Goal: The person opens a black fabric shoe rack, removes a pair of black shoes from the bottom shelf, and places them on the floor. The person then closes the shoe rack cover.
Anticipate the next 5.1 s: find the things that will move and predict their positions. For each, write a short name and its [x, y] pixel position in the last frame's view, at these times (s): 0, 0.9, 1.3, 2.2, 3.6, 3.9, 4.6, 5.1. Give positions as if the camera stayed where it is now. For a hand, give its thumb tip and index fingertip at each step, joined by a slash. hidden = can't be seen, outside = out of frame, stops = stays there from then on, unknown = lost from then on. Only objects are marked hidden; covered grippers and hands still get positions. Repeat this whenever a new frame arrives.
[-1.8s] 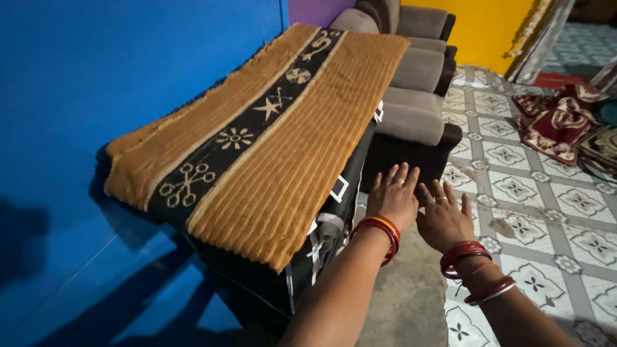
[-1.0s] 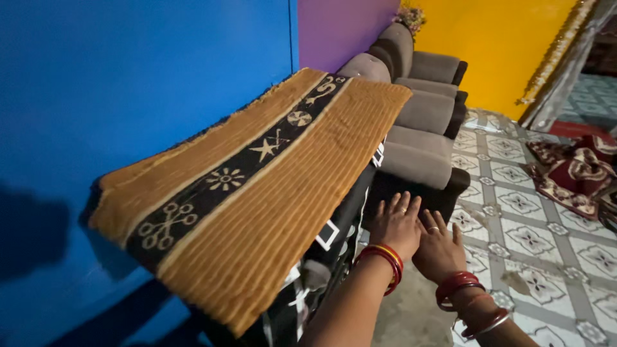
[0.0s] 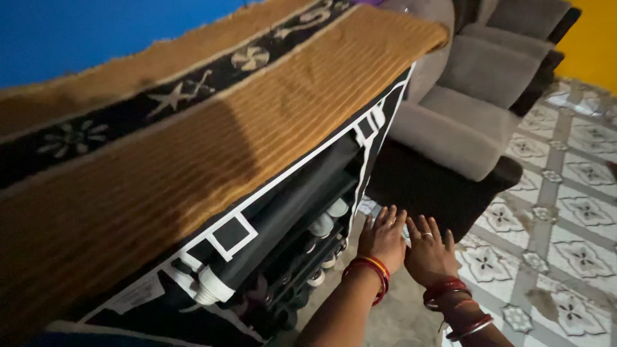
left hand: [402, 239]/[402, 211] [370, 253]/[373, 236] [361, 261]/[363, 246] [349, 282]/[349, 266] [329, 295]/[327, 279] [325, 288]/[323, 272] [320, 277]/[318, 262] [317, 280]/[314, 266]
right hand: [405, 244]/[411, 218] [371, 256]/[378, 237] [365, 259]/[370, 243] [352, 275]/[356, 260] [331, 293]/[333, 276] [327, 286]/[328, 270] [321, 277]/[322, 261] [319, 284]/[319, 267]

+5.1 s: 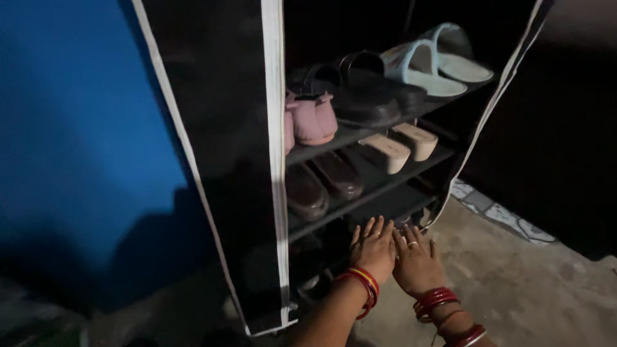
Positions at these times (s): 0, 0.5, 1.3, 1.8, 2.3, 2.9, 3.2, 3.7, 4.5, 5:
left hand: [393, 241]/[390, 220] [411, 221]/[408, 190] outside unknown
right hand: [394, 256]/[396, 229] [400, 241]/[405, 204] outside outside outside outside unknown

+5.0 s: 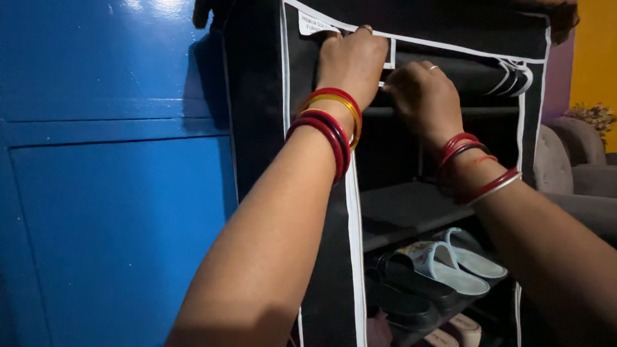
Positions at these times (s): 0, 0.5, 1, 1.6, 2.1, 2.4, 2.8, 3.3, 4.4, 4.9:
rolled black fabric shoe rack cover flap: [439, 69] [445, 73] [433, 69] [436, 69] [438, 69] [442, 74] [446, 64] [450, 64] [455, 73] [450, 70]
left hand: [368, 53]/[373, 53] [380, 32]/[380, 51] [379, 36]/[383, 37] [381, 40]/[385, 40] [361, 72]/[382, 60] [363, 67]/[378, 56] [370, 41]/[386, 28] [378, 49]/[395, 30] [383, 39]/[371, 29] [374, 37]/[386, 37]
right hand: [388, 88]/[395, 81] [391, 76]/[400, 76] [403, 104]/[394, 86] [387, 101]/[384, 98] [388, 100]/[385, 81] [389, 102]/[387, 97] [356, 88]/[382, 98] [376, 80]/[376, 86] [404, 68]/[397, 72] [398, 70]/[397, 88]

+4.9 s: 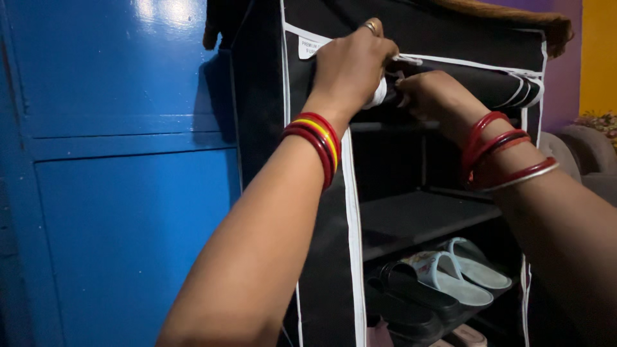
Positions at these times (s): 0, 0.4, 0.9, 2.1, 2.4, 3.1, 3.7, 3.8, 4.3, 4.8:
left hand: [377, 53]/[388, 53] [374, 69]/[393, 66] [393, 76]/[394, 75] [450, 304]/[450, 262] outside/[464, 320] outside outside outside outside outside
right hand: [402, 83]/[402, 100] [413, 77]/[409, 84] [411, 64]/[412, 76] [447, 283]/[446, 246] [460, 341]/[461, 300] outside outside outside outside outside/[510, 336]

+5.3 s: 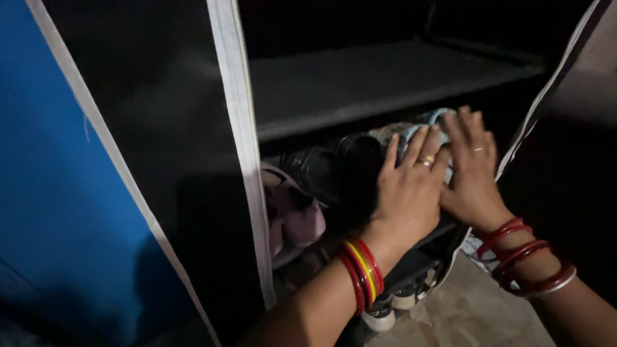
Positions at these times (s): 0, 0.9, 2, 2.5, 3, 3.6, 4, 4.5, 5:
left hand: [432, 189]/[446, 148] [436, 100]/[429, 65] [431, 104]/[418, 91] [431, 107]/[417, 92] [431, 103]/[421, 85] [435, 81]/[431, 59] [439, 74]/[438, 42] [432, 119]/[439, 84] [402, 185]/[398, 152]
right hand: [424, 178]/[449, 114] [433, 98]/[434, 64] [423, 107]/[427, 87] [422, 111]/[425, 95] [425, 108]/[426, 93] [439, 79]/[437, 62] [441, 83]/[445, 43] [431, 127]/[447, 74] [402, 180]/[405, 149]

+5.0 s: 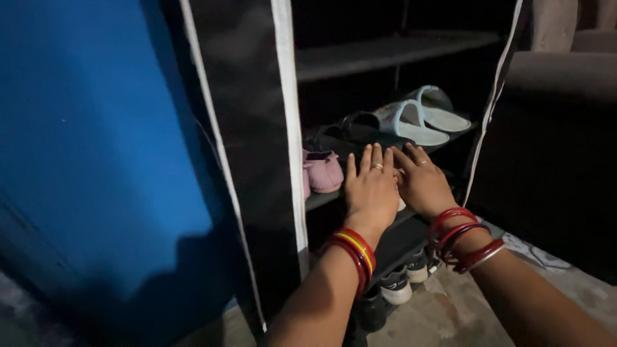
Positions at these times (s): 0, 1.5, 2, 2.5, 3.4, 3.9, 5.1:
left hand: [395, 177]/[387, 147] [390, 236]/[380, 202] [378, 293]/[371, 265] [364, 323]/[352, 299] outside/[344, 325] outside/[337, 323] [353, 194]/[336, 156]
right hand: [395, 174]/[393, 145] [388, 237]/[388, 201] [378, 297]/[375, 266] [364, 328]/[358, 296] outside/[350, 329] outside/[341, 318] [352, 203]/[347, 162]

